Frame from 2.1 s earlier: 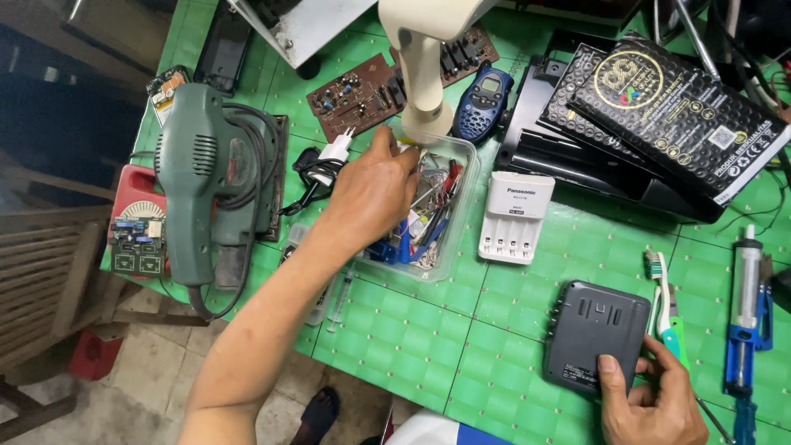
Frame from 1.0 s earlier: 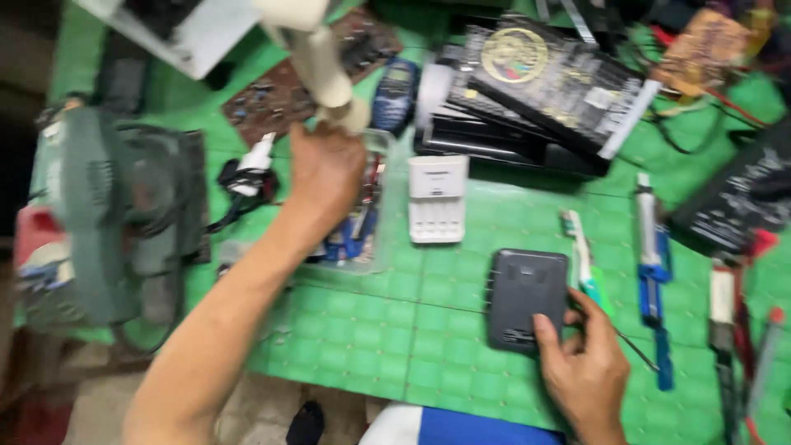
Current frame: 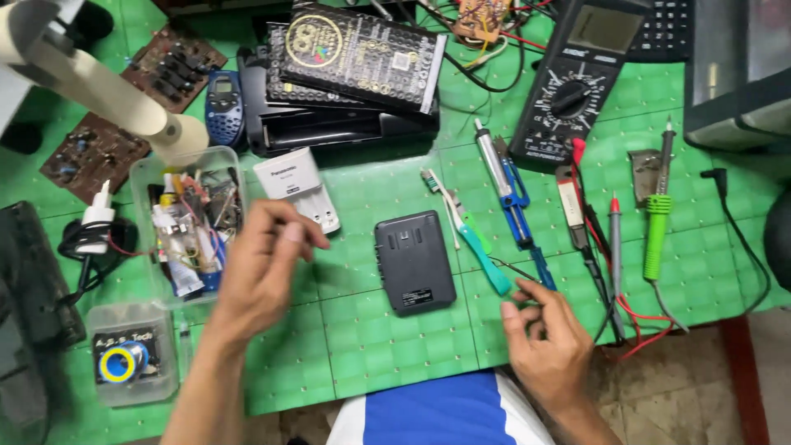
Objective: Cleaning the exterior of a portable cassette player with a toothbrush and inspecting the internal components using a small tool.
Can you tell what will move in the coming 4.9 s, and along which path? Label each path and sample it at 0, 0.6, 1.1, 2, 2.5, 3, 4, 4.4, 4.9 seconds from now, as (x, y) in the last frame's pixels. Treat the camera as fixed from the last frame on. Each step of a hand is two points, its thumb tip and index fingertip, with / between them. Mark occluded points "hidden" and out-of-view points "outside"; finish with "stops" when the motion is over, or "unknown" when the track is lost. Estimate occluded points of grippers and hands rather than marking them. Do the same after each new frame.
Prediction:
blue-handled precision screwdriver: (218, 245) (218, 245) (218, 245) (229, 226) (238, 214) (381, 232) (392, 256) (391, 259) (398, 259)
left hand: (297, 225)/(302, 226) (360, 250)/(366, 252) (374, 226)/(375, 224) (351, 243)/(355, 238) (350, 230)/(356, 230) (325, 239)/(334, 245) (332, 245)/(340, 247) (337, 246)/(342, 248) (339, 245)/(346, 246)
right hand: (511, 302)/(520, 281) (519, 260)/(521, 245) (228, 278)/(228, 255) (222, 251)/(197, 199) (266, 237)/(251, 204) (385, 242)/(379, 225) (400, 267)/(396, 248) (403, 268)/(396, 251) (407, 266)/(403, 251)

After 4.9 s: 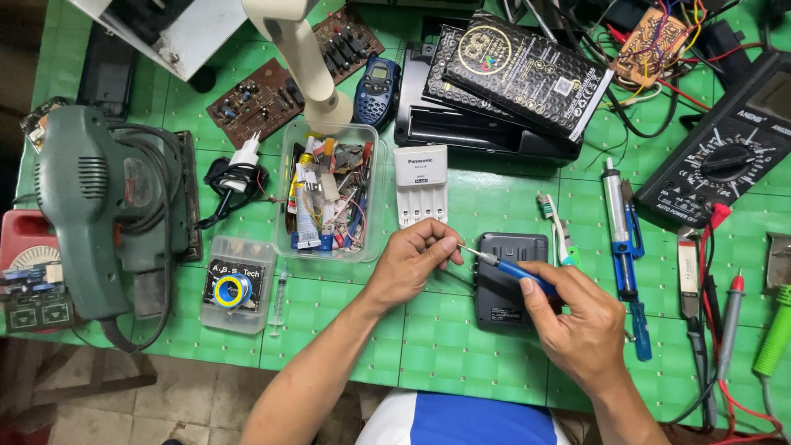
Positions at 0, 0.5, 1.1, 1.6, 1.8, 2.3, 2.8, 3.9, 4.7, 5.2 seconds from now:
dark grey portable cassette player: (509, 282) (509, 282) (523, 284) (518, 266) (510, 254) (509, 255) (514, 256) (519, 257) stops
blue-handled precision screwdriver: (514, 271) (532, 272) (564, 278) (576, 279) (579, 281) (571, 284) (569, 284) (569, 292) (566, 294) (561, 296)
left hand: (455, 242)/(459, 245) (446, 235)/(453, 230) (521, 277)/(479, 245) (506, 266)/(490, 231) (495, 265)/(484, 228) (490, 268)/(486, 230) (491, 271)/(491, 233) (492, 274)/(495, 237) stops
right hand: (526, 280)/(523, 264) (545, 283)/(542, 268) (567, 284)/(564, 269) (585, 290)/(584, 273) (588, 295)/(591, 279) (580, 296)/(582, 281) (578, 295)/(580, 280) (565, 303)/(577, 287) (564, 298)/(566, 292) (551, 300)/(564, 286)

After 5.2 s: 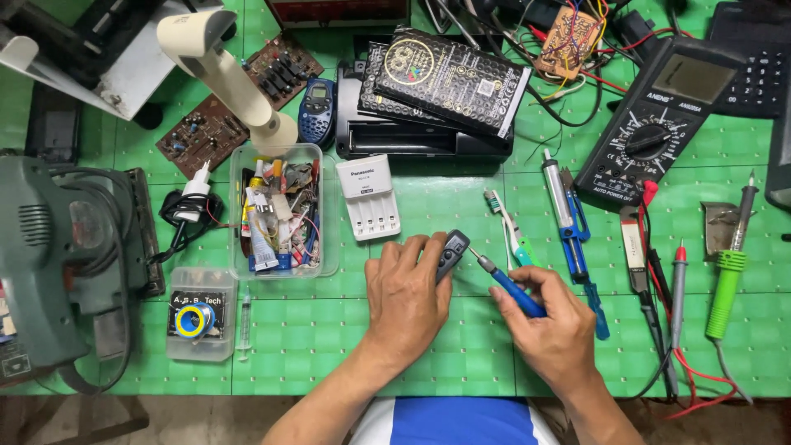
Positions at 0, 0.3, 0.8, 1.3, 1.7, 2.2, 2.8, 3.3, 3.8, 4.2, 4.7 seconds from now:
dark grey portable cassette player: (451, 255) (451, 254) (452, 254) (452, 254) (453, 254) (453, 253) (454, 252) (442, 256) (428, 259) (443, 251) (447, 252)
blue-handled precision screwdriver: (509, 286) (510, 283) (507, 275) (509, 282) (508, 274) (511, 280) (513, 276) (507, 267) (508, 269) (506, 283) (478, 310)
left hand: (445, 277)/(445, 237) (442, 276)/(446, 237) (444, 277)/(447, 237) (444, 276)/(446, 236) (443, 278)/(446, 239) (444, 278)/(446, 238) (447, 277)/(444, 241) (440, 276)/(432, 230) (427, 259)/(407, 225) (430, 261)/(413, 222) (443, 288)/(399, 223)
right hand: (501, 291)/(513, 276) (504, 286)/(513, 274) (507, 281)/(513, 275) (495, 290)/(516, 273) (507, 281)/(514, 275) (497, 287)/(516, 271) (502, 285)/(519, 269) (503, 274)/(509, 260) (502, 272)/(507, 260) (500, 289)/(503, 275) (479, 316)/(477, 304)

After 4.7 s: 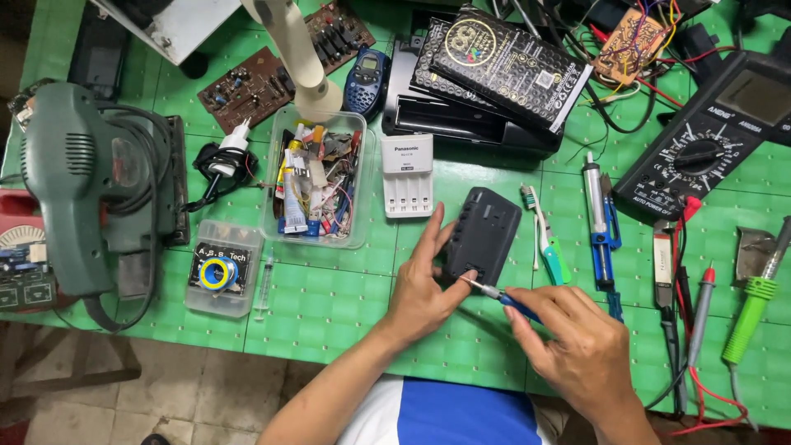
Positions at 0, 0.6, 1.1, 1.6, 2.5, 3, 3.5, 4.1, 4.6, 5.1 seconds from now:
dark grey portable cassette player: (482, 240) (487, 233) (490, 234) (495, 245) (500, 239) (497, 240) (487, 228) (471, 254) stops
blue-handled precision screwdriver: (509, 300) (511, 293) (508, 296) (516, 317) (517, 316) (516, 311) (529, 299) (531, 298) (529, 293) (570, 300)
left hand: (473, 275)/(438, 204) (474, 268)/(446, 209) (479, 271)/(450, 215) (479, 275)/(463, 241) (476, 275)/(479, 251) (477, 272)/(477, 248) (476, 263)/(465, 236) (457, 282)/(450, 253) (486, 262)/(484, 264) (364, 212)/(352, 212)
right hand: (510, 306)/(509, 293) (512, 300)/(514, 286) (509, 298)/(509, 285) (506, 328)/(526, 312) (507, 319)/(522, 314) (508, 315)/(523, 303) (527, 304)/(537, 304) (527, 304)/(536, 302) (532, 299)/(535, 296) (557, 291)/(574, 285)

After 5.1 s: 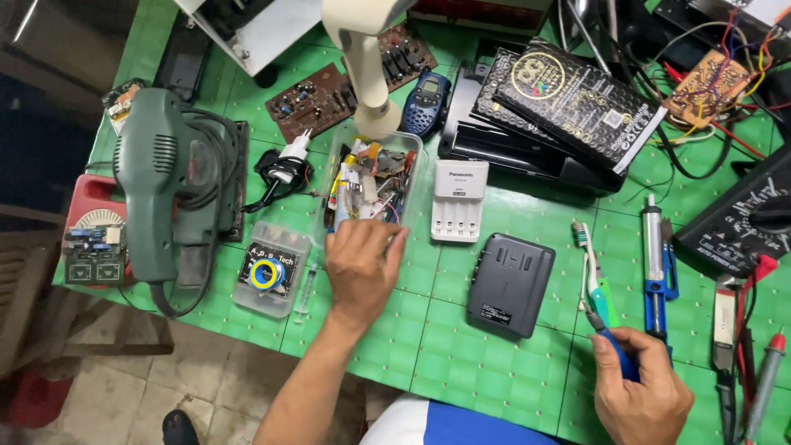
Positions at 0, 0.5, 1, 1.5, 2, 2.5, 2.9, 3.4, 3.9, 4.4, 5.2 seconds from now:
dark grey portable cassette player: (510, 286) (510, 286) (510, 286) (510, 286) (510, 286) (510, 286) (510, 286) (513, 284) (532, 286) (542, 296) (524, 287)
blue-handled precision screwdriver: (613, 346) (619, 350) (619, 352) (619, 351) (618, 349) (620, 353) (628, 367) (535, 338) (579, 333) (635, 325) (639, 293)
left hand: (410, 232)/(398, 231) (382, 200)/(403, 152) (372, 192)/(383, 189) (362, 167)/(359, 138) (360, 177)/(344, 123) (365, 177)/(362, 142) (392, 179)/(367, 149) (491, 282)/(471, 249) (527, 305)/(508, 255) (522, 300)/(507, 246) (515, 286)/(510, 260)
right hand: (600, 335)/(618, 331) (616, 343)/(629, 343) (614, 343)/(627, 344) (614, 344)/(626, 345) (614, 345)/(626, 345) (615, 347)/(627, 347) (596, 358)/(613, 351) (506, 339)/(529, 302) (545, 337)/(561, 301) (566, 314)/(570, 307) (634, 285)/(644, 270)

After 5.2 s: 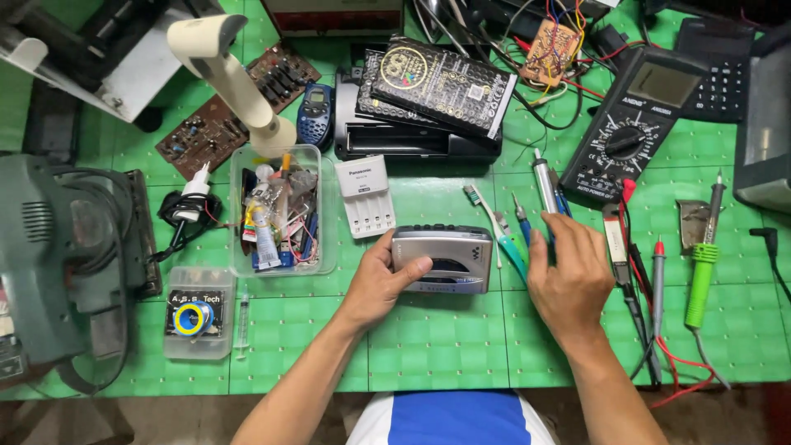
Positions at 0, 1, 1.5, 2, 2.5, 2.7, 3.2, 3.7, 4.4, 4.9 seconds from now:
dark grey portable cassette player: (441, 258) (437, 238) (435, 240) (442, 249) (439, 270) (434, 275) (426, 278) (406, 250) stops
left hand: (433, 259)/(425, 237) (400, 209)/(432, 228) (400, 203)/(428, 221) (386, 215)/(419, 216) (382, 219)/(429, 236) (379, 222)/(425, 235) (373, 224)/(419, 238) (371, 208)/(416, 236) (373, 209)/(423, 236) (371, 207)/(417, 230)
right hand: (534, 231)/(539, 215) (481, 258)/(489, 217) (484, 270)/(493, 256) (490, 291)/(497, 266) (463, 330)/(465, 314) (463, 341)/(459, 327) (455, 342)/(451, 326) (433, 305)/(451, 260) (444, 291)/(460, 248) (439, 289)/(445, 253)

